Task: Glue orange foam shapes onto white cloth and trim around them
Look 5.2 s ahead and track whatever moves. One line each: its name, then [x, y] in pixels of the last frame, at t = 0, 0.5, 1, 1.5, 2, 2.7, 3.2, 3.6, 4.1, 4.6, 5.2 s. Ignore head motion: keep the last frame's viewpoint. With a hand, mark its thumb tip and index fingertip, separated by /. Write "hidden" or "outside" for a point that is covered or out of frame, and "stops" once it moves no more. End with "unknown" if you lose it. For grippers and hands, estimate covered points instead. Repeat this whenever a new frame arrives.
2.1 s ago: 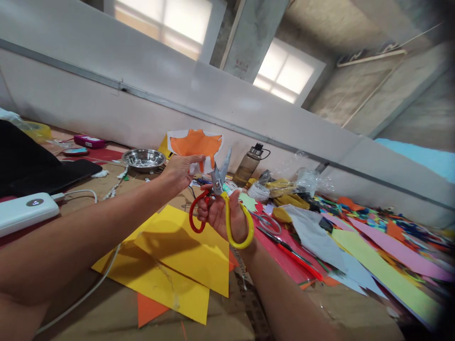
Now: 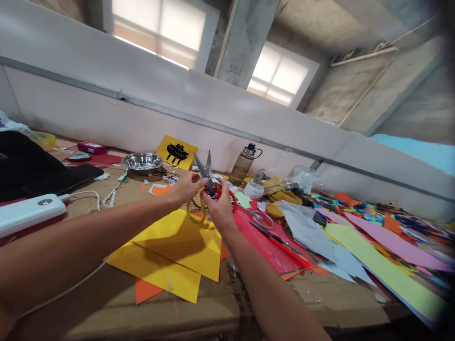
scissors with red and yellow handles: [208, 187] [192, 195] [191, 210] [192, 209] [192, 210] stops
red utility knife: [285, 247] [285, 247] [279, 239] [209, 189] [205, 196] [205, 203] [208, 198] [208, 198] [209, 197] [205, 203] [207, 202]
left hand: [209, 181]/[207, 182] [197, 188]/[194, 195] [195, 207]/[195, 209] [196, 204]/[195, 211] [197, 206]/[195, 213] [197, 209]/[194, 215] stops
right hand: [202, 193]/[216, 177] [233, 209]/[230, 206] [280, 241]/[277, 237] [210, 194]/[207, 186] [206, 197]/[205, 195] [203, 203]/[203, 203] [205, 201]/[206, 201] [205, 199]/[207, 200] [206, 200]/[207, 201] [205, 204]/[205, 204] [206, 203]/[206, 205]

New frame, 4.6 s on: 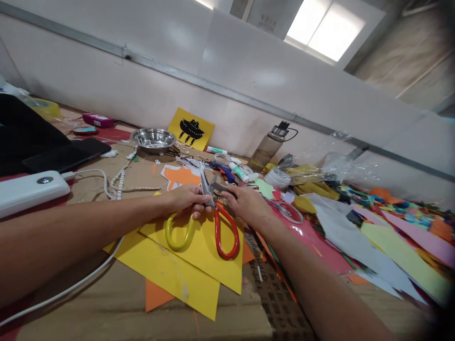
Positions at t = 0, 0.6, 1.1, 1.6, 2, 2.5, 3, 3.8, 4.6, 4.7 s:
red utility knife: [225, 191] [229, 190] [229, 183] [224, 187] [224, 186] [224, 186] [224, 188] [225, 189] [232, 180] [230, 181]
right hand: [224, 191]/[223, 191] [225, 191]/[223, 192] [228, 181]/[227, 183] [222, 186]/[221, 189] [221, 187]/[221, 188] [221, 186]/[221, 188] [223, 186]/[224, 189] [223, 191]/[222, 197] [232, 190]/[225, 184] [230, 191]/[223, 187]

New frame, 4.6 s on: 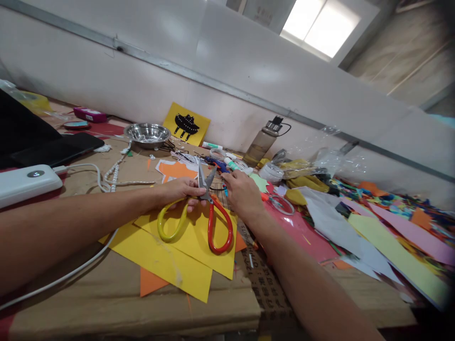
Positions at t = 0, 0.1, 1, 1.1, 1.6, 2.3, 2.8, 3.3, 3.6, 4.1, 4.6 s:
scissors with red and yellow handles: [205, 196] [205, 196] [203, 196] [204, 196] [210, 190] [191, 158] [202, 176] [209, 195] [207, 200] stops
red utility knife: [225, 173] [223, 175] [220, 181] [215, 188] [245, 170] [225, 227] [243, 184] [236, 178] [228, 185] [221, 187] [220, 188]
left hand: [210, 192]/[205, 203] [209, 192]/[205, 202] [207, 192]/[204, 202] [208, 192]/[204, 202] [210, 184]/[213, 188] [189, 129]/[197, 154] [203, 168]/[196, 181] [214, 189]/[200, 203] [214, 199]/[200, 209] stops
right hand: [225, 183]/[219, 178] [223, 184]/[217, 180] [224, 190]/[216, 184] [222, 190]/[213, 184] [236, 171]/[235, 174] [200, 187]/[205, 193] [223, 187]/[230, 190] [230, 179]/[227, 180] [225, 185]/[223, 189] [219, 189]/[217, 192] [219, 188]/[218, 192]

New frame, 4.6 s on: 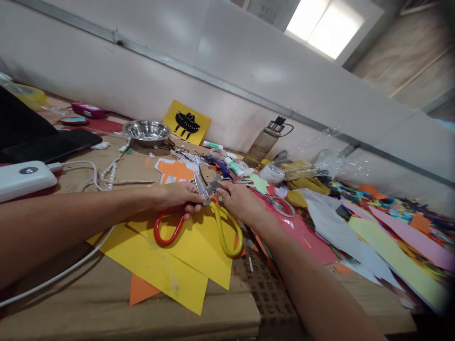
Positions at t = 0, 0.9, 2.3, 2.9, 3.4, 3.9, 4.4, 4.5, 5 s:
scissors with red and yellow handles: [206, 201] [206, 201] [205, 199] [205, 190] [218, 154] [240, 162] [229, 164] [231, 164] [238, 165]
orange foam shape on white cloth: [176, 171] [176, 171] [176, 171] [176, 171] [176, 171] [176, 171] [177, 171] [177, 172] [189, 152]
red utility knife: [220, 189] [219, 188] hidden [301, 234] stops
left hand: [213, 202]/[198, 208] [213, 202]/[198, 209] [214, 197]/[199, 206] [215, 181]/[214, 192] [220, 138]/[216, 153] [163, 161]/[160, 157] [164, 162]/[164, 163] [164, 162]/[164, 163] [184, 130]/[178, 127]
right hand: [219, 188]/[218, 192] [217, 190]/[217, 195] [265, 196]/[261, 194] [199, 219]/[211, 187] [206, 175]/[219, 134] [227, 164]/[221, 153] [215, 169]/[213, 159] [216, 168]/[216, 159] [222, 165]/[229, 158]

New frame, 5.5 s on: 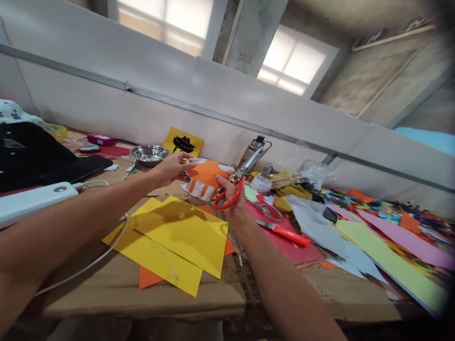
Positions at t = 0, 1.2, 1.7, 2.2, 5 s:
scissors with red and yellow handles: [238, 177] [249, 174] [246, 174] [244, 175] [206, 176]
orange foam shape on white cloth: [207, 176] [207, 167] [205, 168] [203, 169] [172, 137]
left hand: [197, 162]/[193, 160] [198, 167]/[200, 187] [186, 179]/[184, 180] [202, 163]/[212, 167] [189, 147]/[190, 137]
right hand: [215, 176]/[219, 173] [225, 171]/[232, 171] unknown

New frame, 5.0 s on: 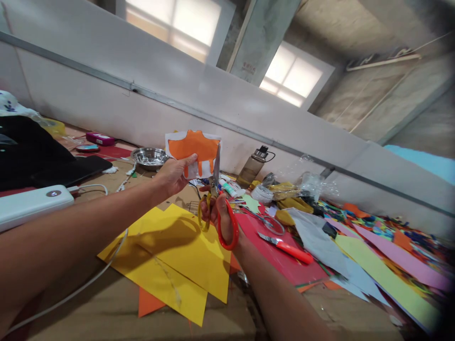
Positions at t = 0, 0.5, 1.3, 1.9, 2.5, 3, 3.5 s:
left hand: [197, 155]/[199, 145] [197, 154]/[195, 142] [201, 157]/[197, 143] [201, 157]/[196, 141] [201, 156]/[197, 141] [200, 156]/[194, 140] [204, 160]/[199, 144]

